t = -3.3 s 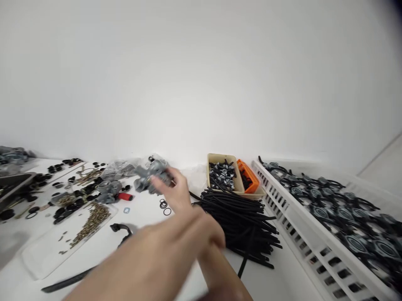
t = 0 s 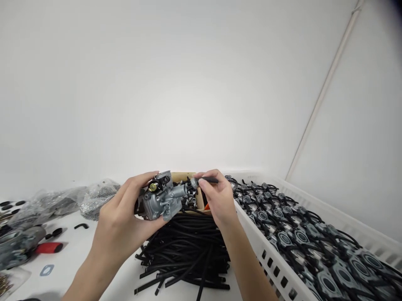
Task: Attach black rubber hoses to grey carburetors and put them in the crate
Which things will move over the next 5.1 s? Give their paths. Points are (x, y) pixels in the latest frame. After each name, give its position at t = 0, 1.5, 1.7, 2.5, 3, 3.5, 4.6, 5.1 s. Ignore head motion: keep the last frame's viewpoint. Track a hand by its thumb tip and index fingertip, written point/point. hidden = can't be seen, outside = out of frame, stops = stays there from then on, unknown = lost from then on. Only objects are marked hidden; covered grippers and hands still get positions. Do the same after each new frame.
grey carburetor: (161, 198) (161, 209) (161, 208) (160, 213) (162, 208) (160, 211) stops
metal cap with curved black rubber sleeve: (203, 181) (199, 202) (198, 202) (196, 206) (199, 202) (199, 206) stops
left hand: (162, 201)/(159, 177) (153, 210)/(160, 183) (155, 212)/(161, 185) (150, 216)/(159, 186) (163, 216)/(164, 184) (163, 219)/(162, 186) (167, 220)/(161, 186) (164, 222)/(162, 188)
right hand: (197, 179)/(201, 178) (183, 202)/(183, 196) (186, 203)/(181, 198) (183, 206)/(179, 196) (185, 207)/(181, 198) (185, 209)/(178, 201) (188, 208)/(182, 202) (181, 212)/(180, 202)

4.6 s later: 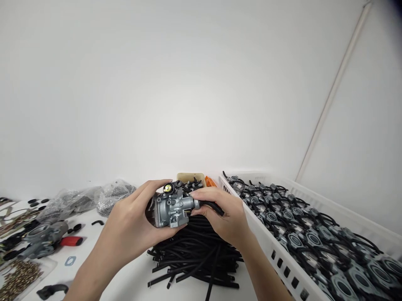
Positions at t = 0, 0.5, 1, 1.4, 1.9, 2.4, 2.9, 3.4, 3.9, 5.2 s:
metal cap with curved black rubber sleeve: (209, 205) (208, 205) (208, 200) (209, 198) (207, 198) (207, 197) (203, 191) (205, 192) (204, 188) (208, 190)
right hand: (197, 205)/(191, 199) (191, 209)/(190, 199) (188, 201)/(197, 209) (190, 196)/(194, 198) (193, 208)/(194, 190) (193, 208)/(197, 196) (192, 200)/(190, 190) (193, 193)/(194, 192) (199, 194)/(189, 187) (197, 192)/(193, 187)

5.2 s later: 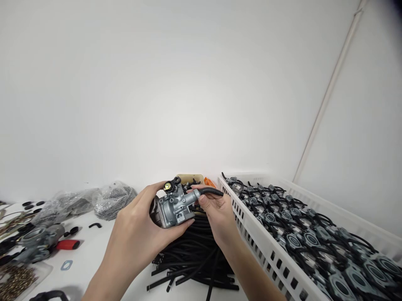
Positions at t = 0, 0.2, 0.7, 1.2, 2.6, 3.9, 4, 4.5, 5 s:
metal cap with curved black rubber sleeve: (209, 191) (208, 192) (209, 193) (209, 192) (202, 186) (208, 192) (209, 192) (206, 188) (209, 190)

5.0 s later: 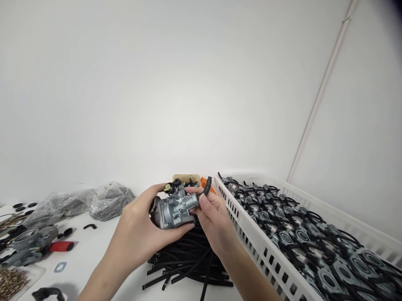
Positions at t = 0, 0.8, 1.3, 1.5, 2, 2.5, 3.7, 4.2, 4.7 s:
grey carburetor: (175, 207) (171, 207) (179, 216) (173, 211) (175, 214) (71, 184) (133, 187) (138, 189) (142, 189)
metal cap with curved black rubber sleeve: (205, 190) (201, 190) (218, 204) (210, 198) (214, 200) (32, 154) (114, 154) (127, 158) (131, 160)
black rubber hose: hidden hidden hidden hidden hidden hidden (237, 201) (275, 230) (275, 236)
left hand: (186, 218)/(172, 189) (188, 219)/(172, 191) (186, 222)/(176, 191) (185, 223)/(163, 188) (191, 227)/(170, 190) (56, 179)/(74, 159) (144, 179)/(136, 178) (154, 182)/(139, 179) (158, 182)/(141, 179)
right hand: (195, 196)/(186, 191) (197, 200)/(187, 190) (199, 205)/(195, 202) (197, 207)/(188, 193) (198, 210)/(193, 197) (189, 212)/(188, 211) (270, 195)/(269, 194) (345, 236)/(337, 236) (337, 239)/(336, 243)

